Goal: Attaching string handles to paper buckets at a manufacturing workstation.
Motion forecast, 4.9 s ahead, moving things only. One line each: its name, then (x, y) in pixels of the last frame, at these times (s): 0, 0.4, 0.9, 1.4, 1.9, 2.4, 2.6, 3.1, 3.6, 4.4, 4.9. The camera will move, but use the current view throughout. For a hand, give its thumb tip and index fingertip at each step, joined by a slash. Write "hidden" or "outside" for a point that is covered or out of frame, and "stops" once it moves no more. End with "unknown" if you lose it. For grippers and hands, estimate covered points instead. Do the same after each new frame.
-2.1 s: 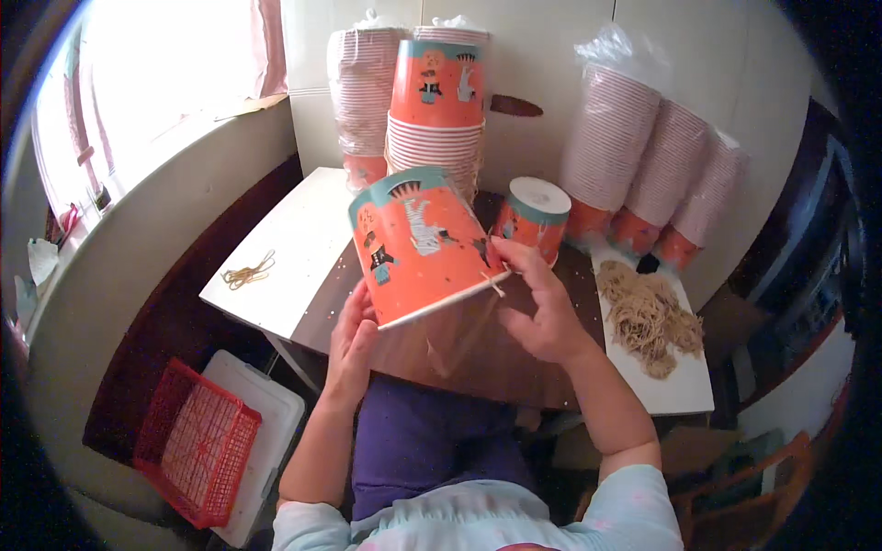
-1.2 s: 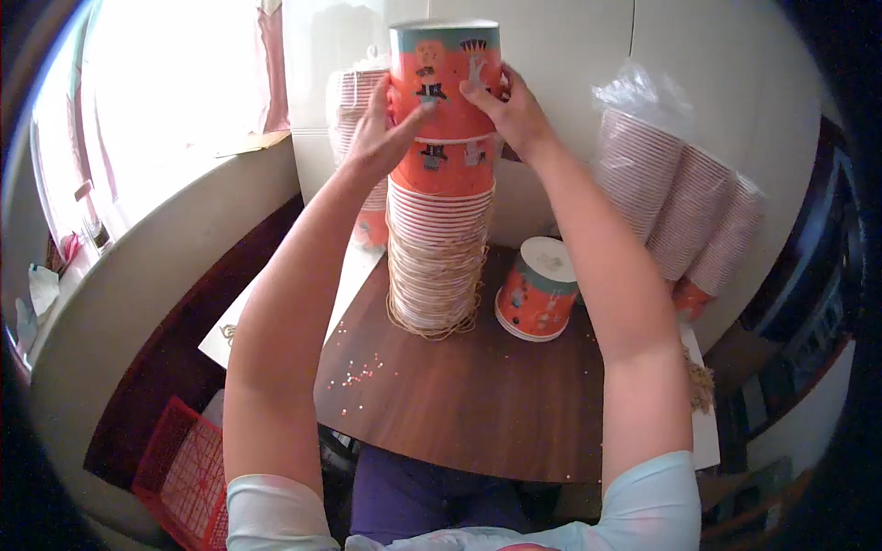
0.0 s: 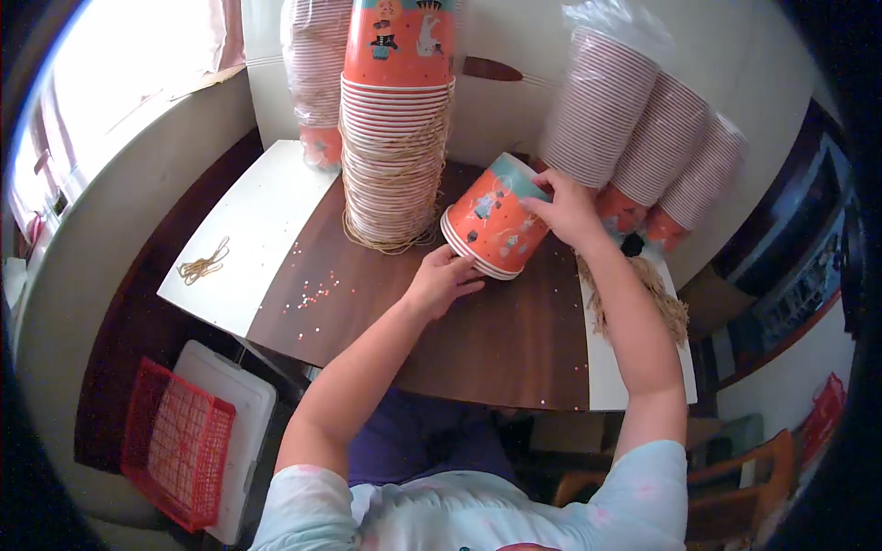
orange paper bucket: (499, 214) (522, 206) (613, 133) (499, 277) (461, 288) stops
short stack of orange paper buckets: (475, 262) (503, 261) (523, 210) (531, 213) stops
left hand: (471, 254)/(476, 246) (486, 243)/(488, 242) (490, 238)/(487, 237) (437, 259)/(447, 246) (418, 284)/(397, 248) (422, 411)/(424, 406) (421, 415)/(423, 413) (430, 413)/(432, 411) unknown
right hand: (526, 199)/(537, 188) (539, 178)/(551, 172) (667, 146)/(672, 144) (550, 316)/(535, 306) (606, 308)/(607, 308) (618, 334)/(622, 326) (616, 328)/(621, 325) (628, 310)/(632, 310) (619, 335)/(617, 332) (577, 340)/(575, 333) (599, 337)/(600, 334)

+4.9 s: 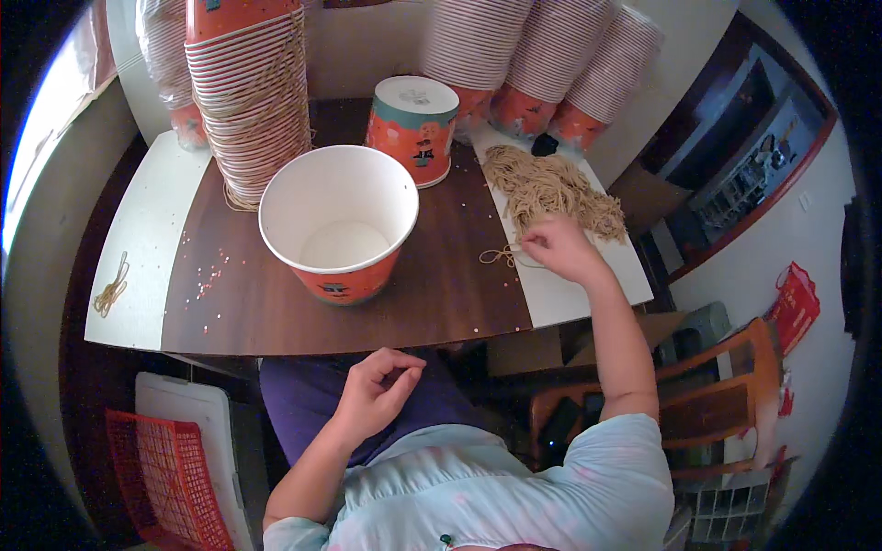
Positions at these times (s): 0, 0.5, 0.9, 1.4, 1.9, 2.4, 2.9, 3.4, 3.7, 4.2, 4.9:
length of tan string: (510, 253) (491, 211) (548, 72) (521, 32) (433, 298) (430, 339) (421, 349) (368, 391) (363, 417) (379, 383) (381, 394)
left hand: (416, 372)/(417, 365) (415, 363)/(419, 358) (429, 344)/(432, 338) (405, 317)/(412, 309) (447, 276)/(441, 240) (423, 349)/(415, 322) (353, 398)/(365, 404) (362, 403)/(374, 414) (361, 391)/(380, 412) (353, 396)/(380, 401) (366, 406)/(375, 409)
right hand: (526, 246)/(526, 243) (492, 196)/(493, 193) (560, 4)/(554, 10) outside (495, 220)/(500, 212) (442, 331)/(446, 320) (482, 297)/(480, 291) (422, 411)/(395, 352) (373, 402)/(359, 384) (390, 374)/(393, 370) (394, 390)/(387, 366)

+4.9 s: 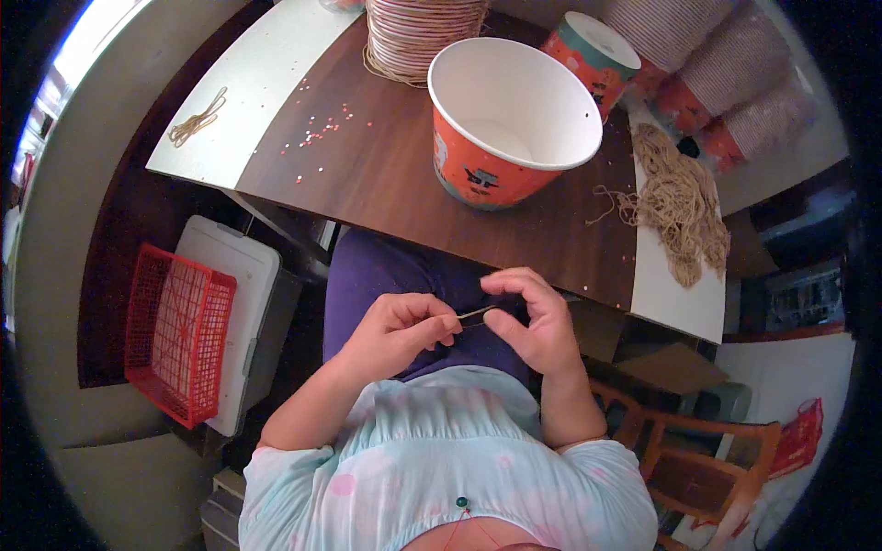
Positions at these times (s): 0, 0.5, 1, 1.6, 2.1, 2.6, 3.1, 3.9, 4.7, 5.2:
orange paper bucket: (509, 123) (509, 123) (509, 123) (509, 123) (509, 123) (500, 136) (503, 137) (502, 103) (495, 114) (489, 113)
length of tan string: (473, 313) (457, 319) (463, 317) (479, 316) (564, 184) (536, 188) (532, 192) (439, 169) (456, 182) (453, 181)
left hand: (452, 319)/(458, 327) (447, 322)/(451, 325) (452, 312)/(458, 323) (462, 328)/(472, 320) (394, 122)/(400, 108) (405, 105)/(408, 94) (407, 104)/(410, 93) (401, 194)/(416, 207) (453, 231)/(446, 209) (442, 191)/(441, 174)
right hand: (486, 314)/(490, 286) (464, 323)/(464, 310) (473, 318)/(474, 311) (489, 323)/(494, 316) (471, 86)/(474, 89) (444, 94)/(449, 100) (438, 97)/(437, 104) (504, 184)/(512, 183) (464, 210)/(468, 204) (474, 201)/(479, 188)

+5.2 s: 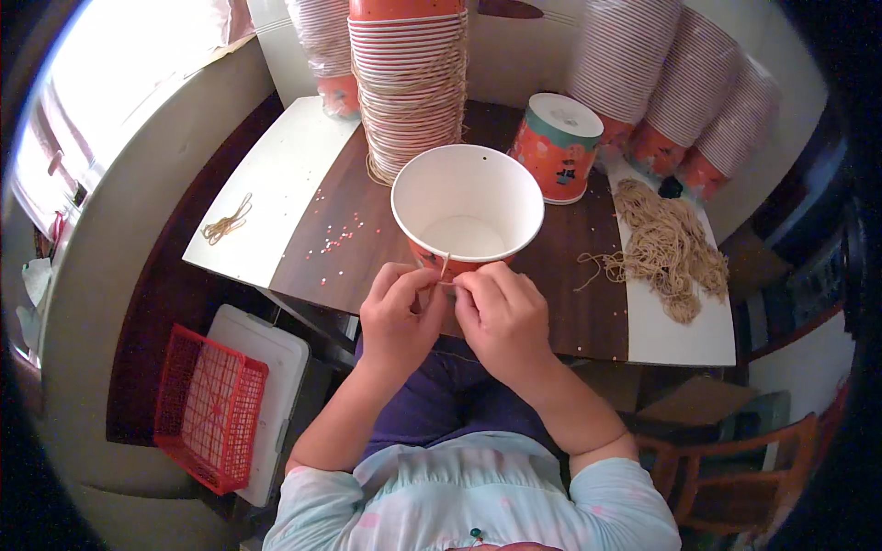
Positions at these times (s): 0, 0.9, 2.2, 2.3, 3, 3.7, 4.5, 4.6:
orange paper bucket: (466, 219) (401, 216) (394, 222) stops
length of tan string: (445, 278) (430, 277) (430, 281) (430, 281) (426, 282) (425, 287) stops
left hand: (439, 287)/(435, 274) (419, 284)/(425, 283) (419, 292)/(415, 284) (417, 291)/(413, 283) (411, 291)/(411, 282) (414, 292)/(419, 279) (415, 305)/(417, 296) (414, 302)/(415, 293)
right hand: (464, 292)/(465, 282) (443, 271)/(433, 272) (446, 269)/(433, 270) (446, 268)/(434, 270) (441, 274)/(435, 275) (435, 293)/(422, 290) (433, 293)/(430, 293) (435, 297)/(434, 296)

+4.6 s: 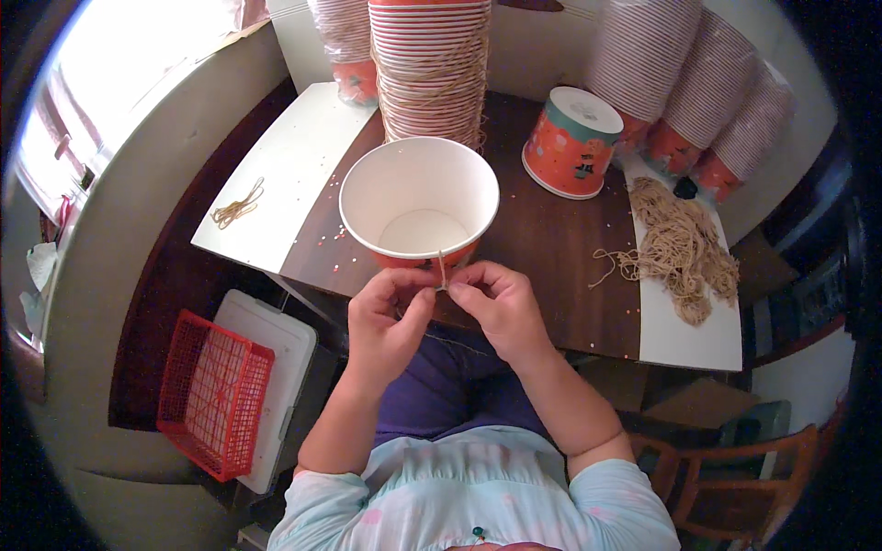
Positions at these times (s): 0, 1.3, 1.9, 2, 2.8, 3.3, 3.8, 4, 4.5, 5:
orange paper bucket: (419, 209) (467, 204) (459, 208) (458, 209) (451, 210) (453, 210) (449, 211) (446, 210) (438, 214) (440, 218)
length of tan string: (442, 282) (447, 270) (469, 274) (471, 273) (449, 297) (453, 296) (439, 281) (429, 266) (418, 260) (431, 266)
left hand: (430, 291)/(432, 282) (416, 276)/(422, 276) (425, 276)/(433, 281) (430, 282)/(437, 283) (433, 288)/(441, 289) (438, 288)/(444, 292) (429, 281)/(423, 279) (421, 276)/(412, 271) (411, 265)/(404, 258) (412, 266)/(416, 264)
right hand: (452, 286)/(450, 286) (444, 275)/(440, 277) (474, 295)/(462, 290) (490, 288)/(481, 278) (467, 316)/(479, 291) (467, 312)/(470, 300) (465, 293)/(473, 286) (455, 269)/(455, 259) (434, 257)/(437, 243) (448, 253)/(458, 248)

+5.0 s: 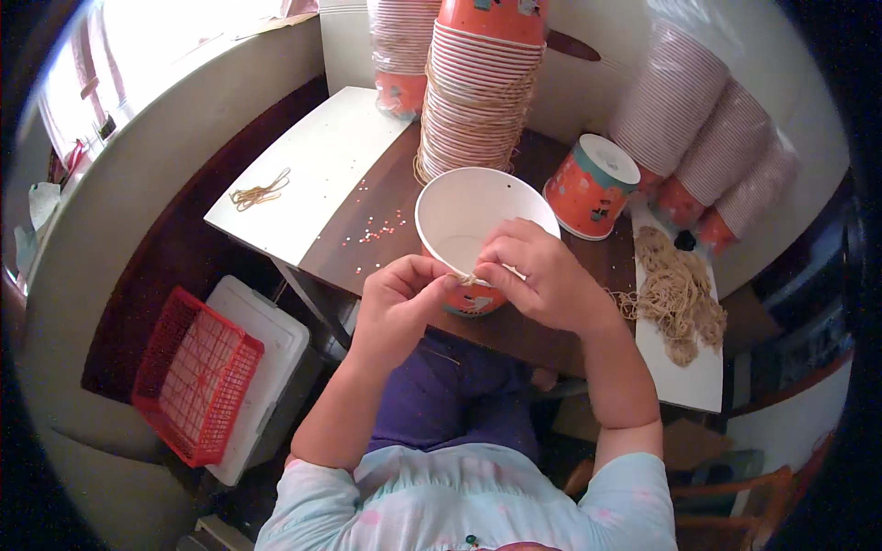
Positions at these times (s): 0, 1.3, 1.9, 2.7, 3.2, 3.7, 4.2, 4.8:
length of tan string: (467, 280) (473, 290) (465, 280) (455, 274) (462, 288) (448, 300) stops
left hand: (449, 277)/(452, 276) (458, 282)/(457, 282) (450, 285)/(449, 279) (448, 280)/(444, 269) (453, 286)/(449, 278) (434, 292)/(434, 289) (434, 305)/(438, 302) (436, 305)/(434, 295)
right hand: (486, 270)/(495, 267) (485, 308)/(492, 296) (481, 279)/(493, 271) (462, 272)/(470, 267) (456, 276)/(474, 261) (461, 308)/(466, 283) (459, 311)/(460, 301) (461, 301)/(460, 296)

